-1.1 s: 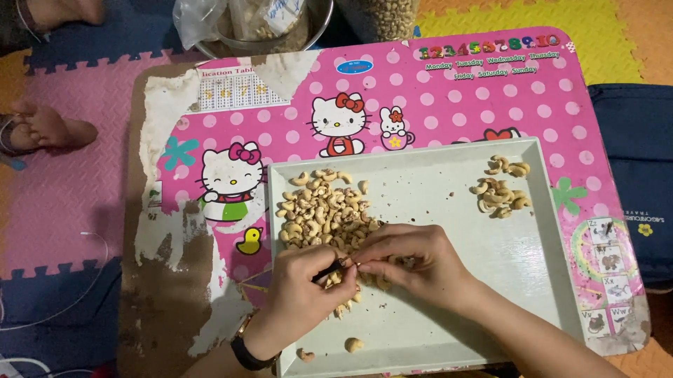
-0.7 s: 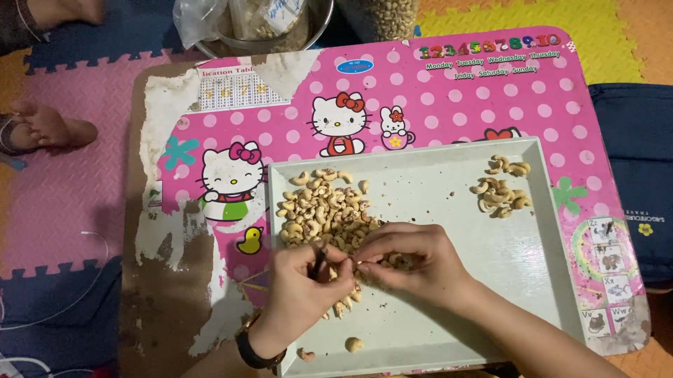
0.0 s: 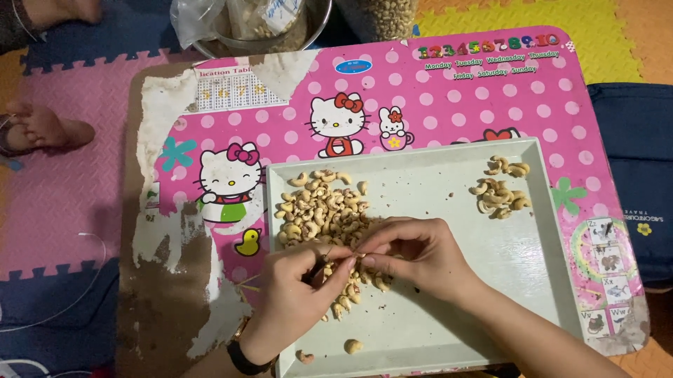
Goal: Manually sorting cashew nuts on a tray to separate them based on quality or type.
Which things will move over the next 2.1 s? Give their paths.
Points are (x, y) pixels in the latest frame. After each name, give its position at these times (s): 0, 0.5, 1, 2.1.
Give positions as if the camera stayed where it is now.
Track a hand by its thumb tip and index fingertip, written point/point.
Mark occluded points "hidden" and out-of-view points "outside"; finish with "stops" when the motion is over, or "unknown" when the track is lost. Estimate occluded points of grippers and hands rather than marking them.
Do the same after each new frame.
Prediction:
small dark peeling knife: (319, 268) (322, 268) hidden (263, 290)
cashew nut with skin patches: (359, 257) (356, 263) (372, 245) (371, 246)
left hand: (349, 266)/(348, 257) (349, 274)/(349, 266) (343, 258)/(350, 241) (347, 265)/(368, 231)
right hand: (368, 265)/(363, 255) (362, 266)/(360, 259) (380, 239)/(370, 233) (379, 245)/(372, 238)

